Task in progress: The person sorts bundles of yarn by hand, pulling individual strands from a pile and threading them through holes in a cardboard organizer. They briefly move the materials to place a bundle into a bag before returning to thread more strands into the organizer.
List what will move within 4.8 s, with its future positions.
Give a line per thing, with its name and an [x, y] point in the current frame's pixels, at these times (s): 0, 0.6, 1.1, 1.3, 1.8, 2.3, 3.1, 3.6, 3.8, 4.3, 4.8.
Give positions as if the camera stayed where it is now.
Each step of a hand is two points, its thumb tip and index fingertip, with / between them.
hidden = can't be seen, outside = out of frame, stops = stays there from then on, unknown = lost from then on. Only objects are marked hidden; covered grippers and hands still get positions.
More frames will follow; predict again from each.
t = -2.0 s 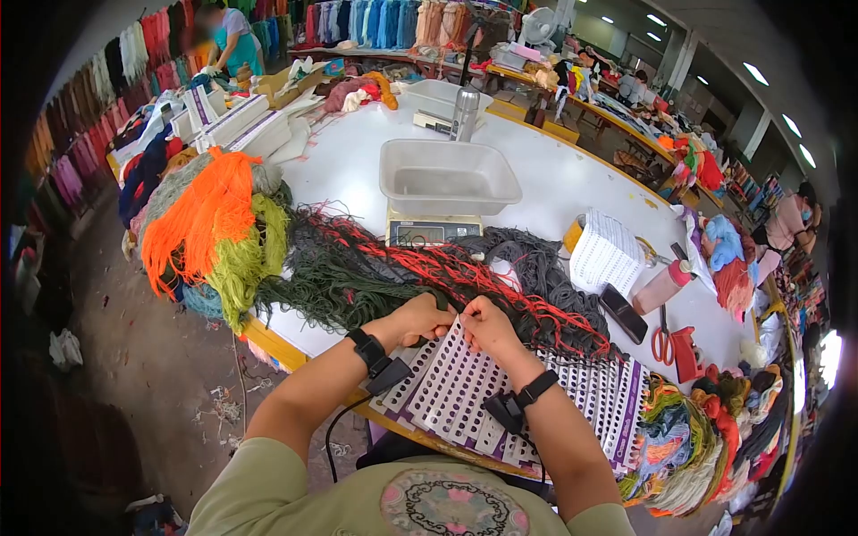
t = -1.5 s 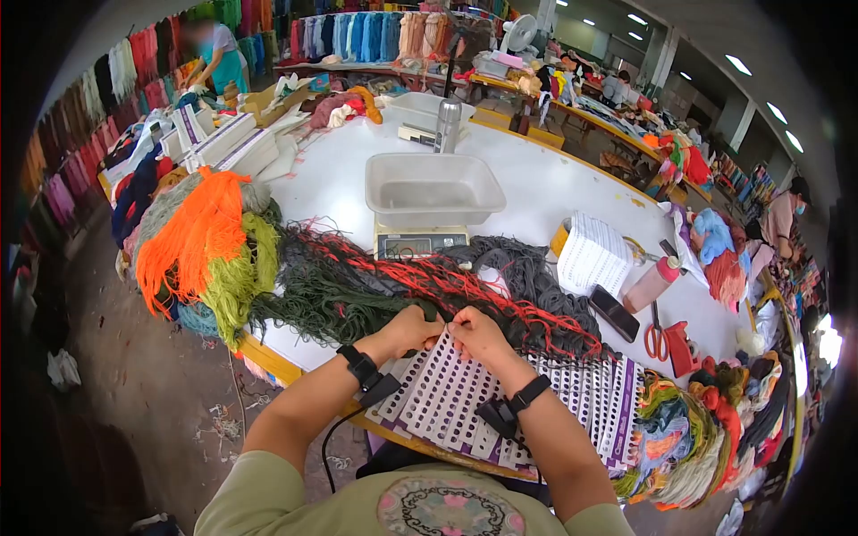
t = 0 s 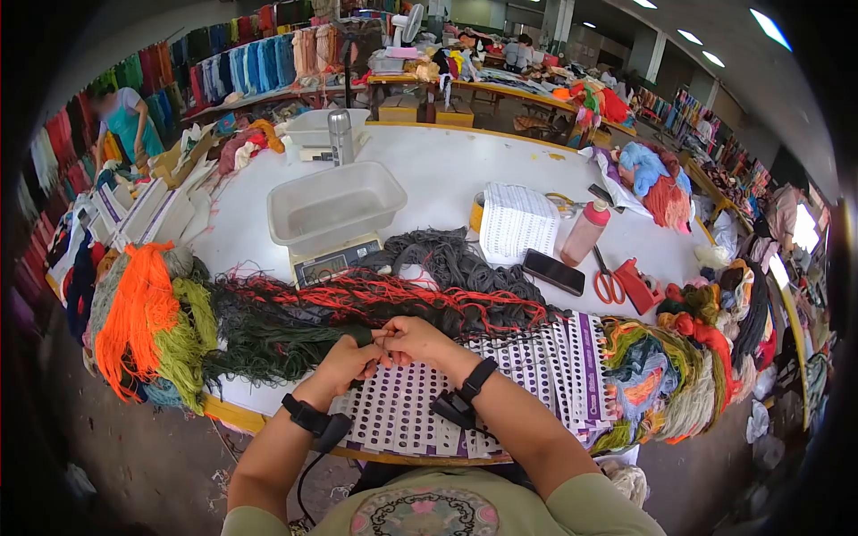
dark green yarn bundle: [288, 348] [285, 350] [272, 349] [276, 350] [271, 346] [272, 348] [241, 338] [253, 343] [256, 347] [277, 341] [269, 342]
white perforated organizer card: [371, 402] [385, 405] [394, 415] [401, 407] [396, 397] [388, 401] [370, 395] hidden hidden hidden hidden
single dark green yarn strand: hidden hidden hidden hidden hidden hidden hidden hidden [344, 315] [382, 328] [390, 321]
left hand: [382, 352]/[394, 337] [388, 352]/[394, 366] [383, 354]/[387, 366] [385, 354]/[390, 365] [375, 337]/[381, 343] [366, 330]/[368, 336] [204, 262]/[204, 257] [309, 298]/[353, 289] [317, 297]/[359, 286] [225, 278]/[235, 274] [367, 337]/[370, 341]
right hand: [381, 340]/[382, 340] [378, 344]/[379, 342] [381, 344]/[382, 343] [381, 341]/[383, 343] [382, 321]/[386, 341] [384, 318]/[384, 342] [384, 348]/[381, 338] [343, 326]/[342, 316] [353, 327]/[353, 328] [592, 267]/[587, 267] [414, 327]/[415, 329]

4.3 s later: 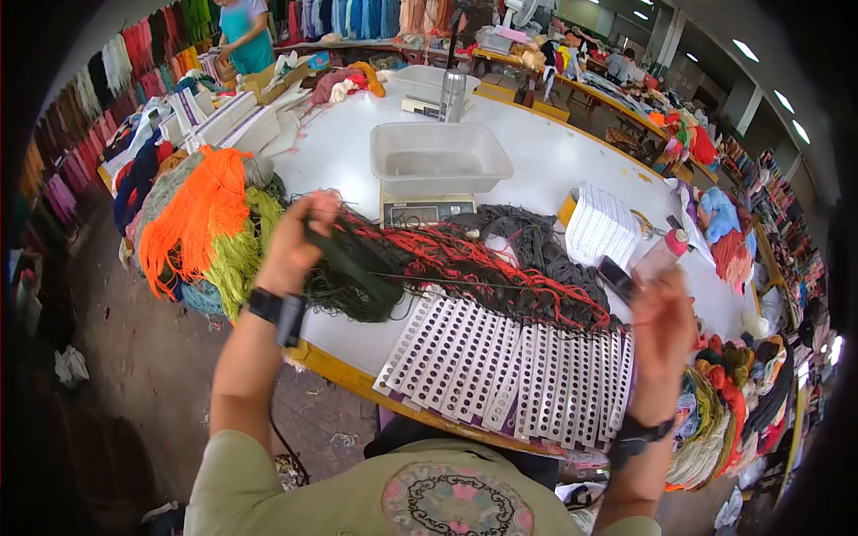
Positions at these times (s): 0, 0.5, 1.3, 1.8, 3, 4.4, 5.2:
single dark green yarn strand: [483, 284] [475, 282] [470, 294] [474, 301] [473, 292] [472, 294] hidden
left hand: [314, 196]/[327, 195] [446, 292]/[445, 297] [468, 304]/[464, 312] [473, 300]/[475, 305] [475, 283]/[473, 289] [461, 298]/[456, 303] [342, 223]/[354, 236]
right hand: [683, 284]/[678, 283] [500, 294]/[500, 296] [473, 299]/[480, 299] [476, 305]/[477, 306] [473, 291]/[472, 296] [476, 294]/[476, 287] [505, 279]/[522, 258]

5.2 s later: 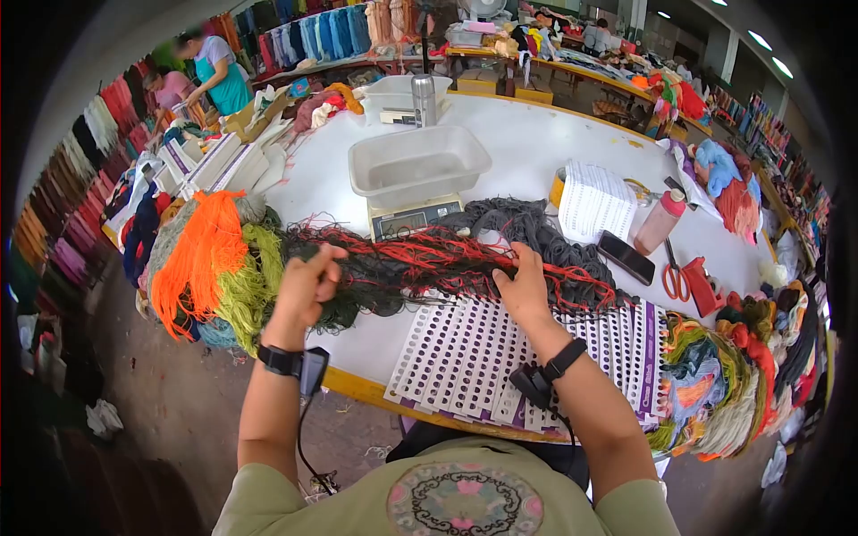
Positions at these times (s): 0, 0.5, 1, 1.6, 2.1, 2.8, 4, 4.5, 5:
dark green yarn bundle: [342, 281] [334, 296] [332, 298] [340, 298] [342, 298] [341, 302] [347, 299] stops
left hand: [326, 245]/[341, 255] [423, 245]/[470, 247] [432, 248]/[470, 243] [453, 254]/[487, 251] [448, 251]/[486, 250] [474, 269]/[494, 260] [483, 284]/[492, 270] [482, 283]/[490, 273] [486, 293]/[491, 280]
right hand: [497, 272]/[512, 248] [454, 284]/[455, 278] [466, 289]/[465, 289] [476, 285]/[477, 283] [485, 282]/[486, 287] [480, 294]/[484, 297] [492, 289]/[492, 294] [485, 298]/[484, 302] [490, 301]/[489, 302]

